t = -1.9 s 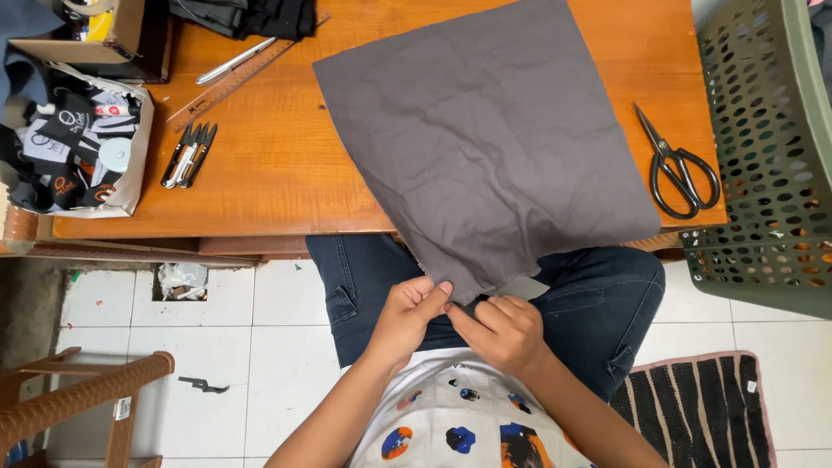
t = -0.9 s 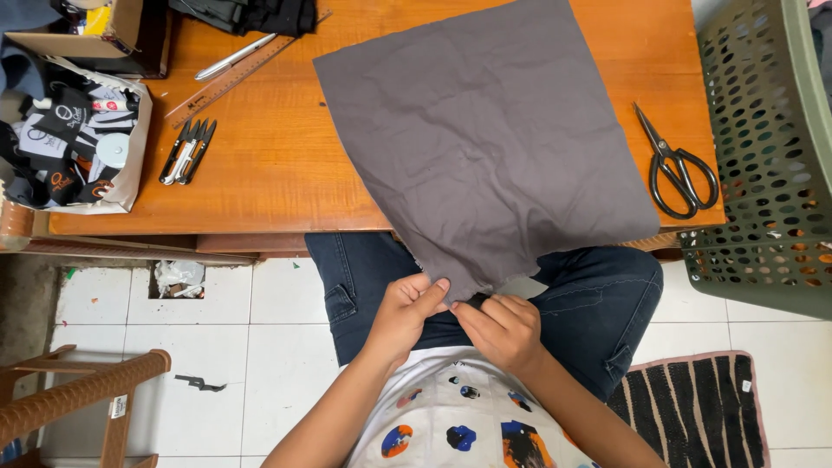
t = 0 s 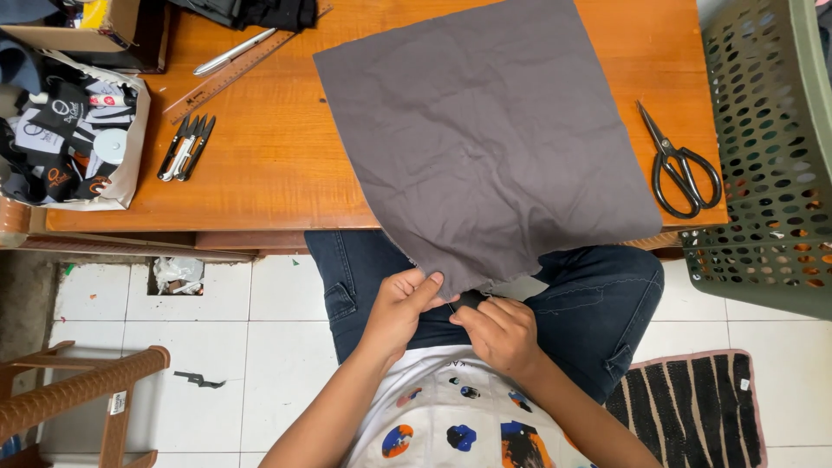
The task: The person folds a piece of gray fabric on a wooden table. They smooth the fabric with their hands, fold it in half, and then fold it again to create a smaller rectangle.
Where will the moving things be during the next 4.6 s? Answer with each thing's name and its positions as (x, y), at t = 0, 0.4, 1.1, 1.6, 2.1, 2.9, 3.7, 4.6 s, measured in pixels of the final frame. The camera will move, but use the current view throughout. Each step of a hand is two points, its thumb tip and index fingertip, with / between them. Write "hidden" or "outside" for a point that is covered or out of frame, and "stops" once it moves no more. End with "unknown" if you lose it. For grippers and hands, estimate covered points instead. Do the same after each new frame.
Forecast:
gray fabric piece: (486, 138) (487, 138) (482, 142) (472, 147) (469, 145) (470, 147) (480, 133) (452, 80)
left hand: (446, 273)/(458, 277) (440, 272)/(408, 298) (413, 260)/(422, 268) (389, 274)/(358, 285) (385, 280)/(392, 276) (389, 286)/(390, 263) (501, 143)/(495, 100) (455, 74)/(461, 16)
right hand: (457, 309)/(457, 316) (479, 331)/(465, 348) (566, 364)/(563, 388) outside (607, 299)/(603, 283) (771, 341)/(786, 324) (619, 230)/(616, 223) (645, 203)/(639, 201)

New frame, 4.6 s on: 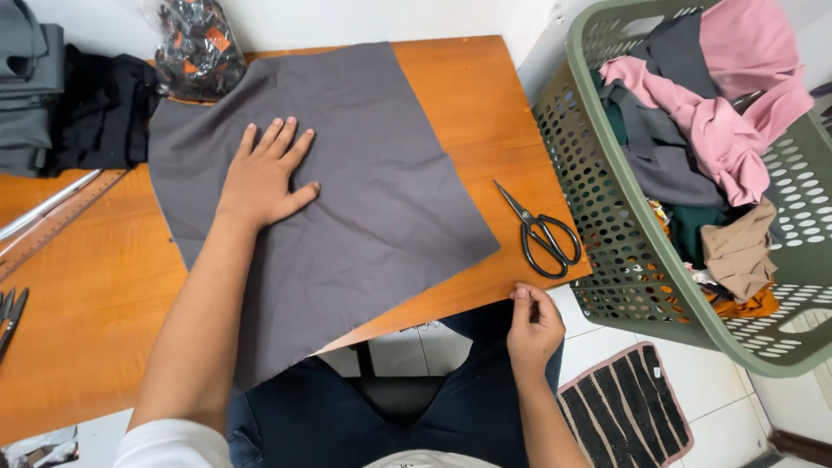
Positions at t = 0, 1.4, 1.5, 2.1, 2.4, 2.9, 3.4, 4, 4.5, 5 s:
gray fabric piece: (318, 195) (311, 190) (311, 192) (311, 193) (311, 194) (309, 189) (310, 190) (315, 196) (322, 209) (312, 212)
left hand: (319, 190)/(313, 134) (459, 246)/(474, 220) (459, 246)/(474, 220) (458, 247)/(472, 221) (457, 246)/(474, 219) (456, 245)/(472, 217) (454, 247)/(469, 220) (263, 332)/(222, 297) (221, 325)/(203, 281) (212, 330)/(194, 277)
right hand: (522, 285)/(517, 284) (477, 304)/(474, 296) (480, 302)/(475, 299) (473, 300)/(469, 308) (477, 322)/(469, 333) (495, 314)/(494, 321) (562, 283)/(556, 286) (539, 289)/(543, 291) (604, 304)/(613, 307) (701, 376)/(704, 377)

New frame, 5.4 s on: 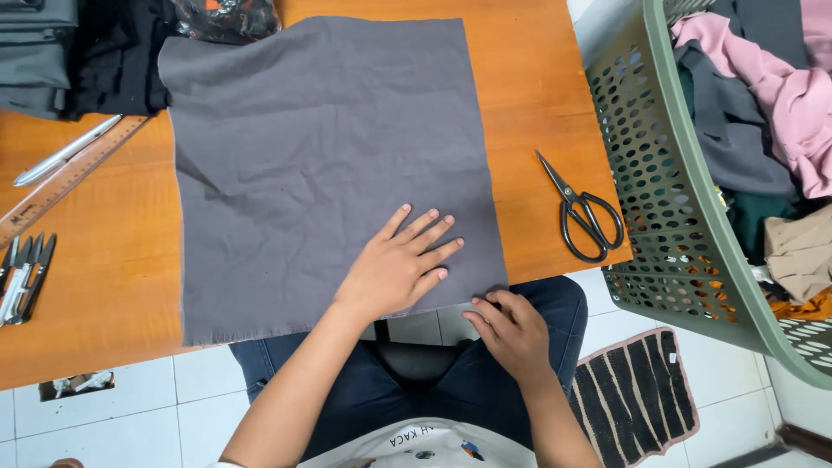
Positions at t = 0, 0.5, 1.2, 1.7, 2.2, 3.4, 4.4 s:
gray fabric piece: (333, 177) (331, 171) (334, 179) (337, 186) hidden (345, 192) (348, 195)
left hand: (448, 273)/(462, 243) (447, 277)/(457, 236) (328, 256)/(320, 227) (262, 280)/(232, 232) unknown
right hand: (471, 301)/(476, 292) (477, 302)/(476, 305) (463, 347)/(465, 353) (484, 325)/(488, 331) (516, 325)/(520, 336) (485, 347)/(481, 352) (505, 302)/(502, 306)

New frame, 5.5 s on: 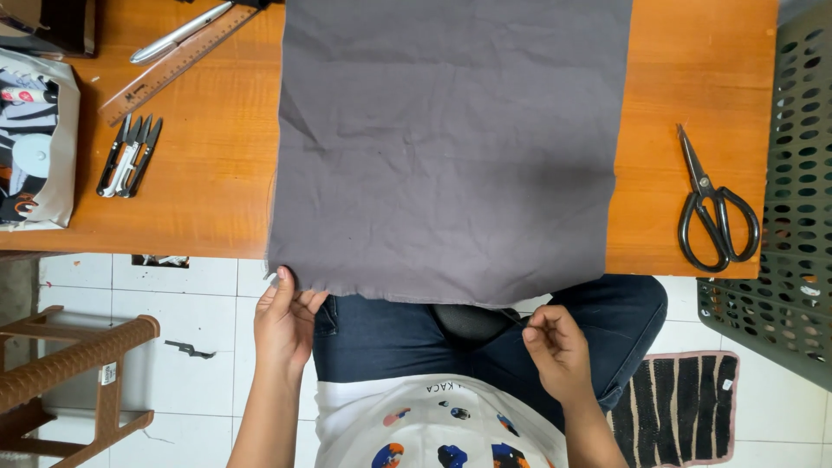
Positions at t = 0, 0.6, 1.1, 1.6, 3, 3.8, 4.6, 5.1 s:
gray fabric piece: (449, 137) (460, 146) (403, 158) (401, 146) (432, 94) stops
left hand: (283, 268)/(291, 280) (281, 266)/(288, 278) (211, 265)/(224, 257) (359, 264)/(357, 229) (505, 212)/(519, 166) (504, 223)/(525, 182) stops
right hand: (528, 330)/(531, 328) (512, 319)/(517, 325) (635, 318)/(629, 320) (619, 308)/(631, 306) (486, 253)/(486, 249) (471, 313)/(473, 312) (506, 257)/(501, 270) (498, 253)/(496, 255)

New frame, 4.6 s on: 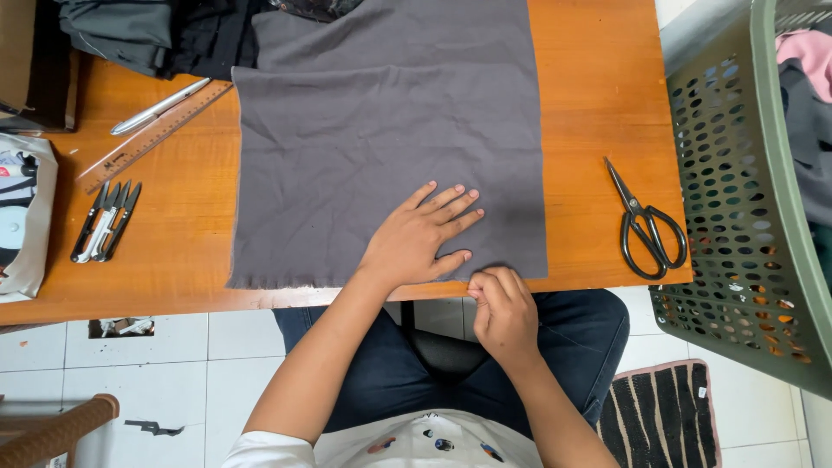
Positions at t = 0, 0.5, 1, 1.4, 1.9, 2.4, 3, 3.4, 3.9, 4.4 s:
right hand: (474, 282)/(471, 295) (466, 280)/(465, 281) (477, 281)/(471, 289) (462, 280)/(460, 281) (466, 283)/(461, 289) (463, 311)/(443, 326) (450, 292)/(452, 316) (510, 302)/(507, 318) (777, 384)/(780, 376) (520, 297)/(525, 282)

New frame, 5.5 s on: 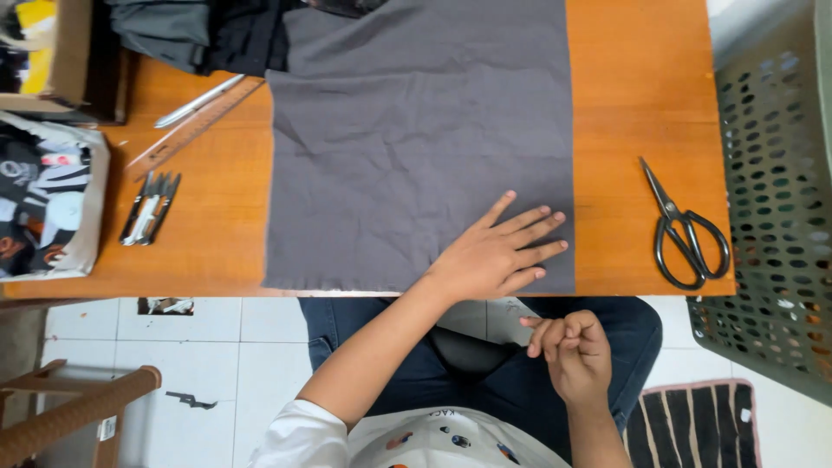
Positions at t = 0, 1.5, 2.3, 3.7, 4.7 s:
gray fabric piece: (424, 143) (414, 151) (416, 151) (414, 155) (419, 160)
left hand: (542, 271)/(566, 244) (361, 222)/(351, 178) (555, 283)/(576, 255) (364, 231)/(326, 184) (275, 264)/(270, 276)
right hand: (570, 337)/(564, 340) (694, 373)/(696, 369) (560, 305)/(558, 307) (656, 345)/(658, 347) (449, 307)/(440, 305)

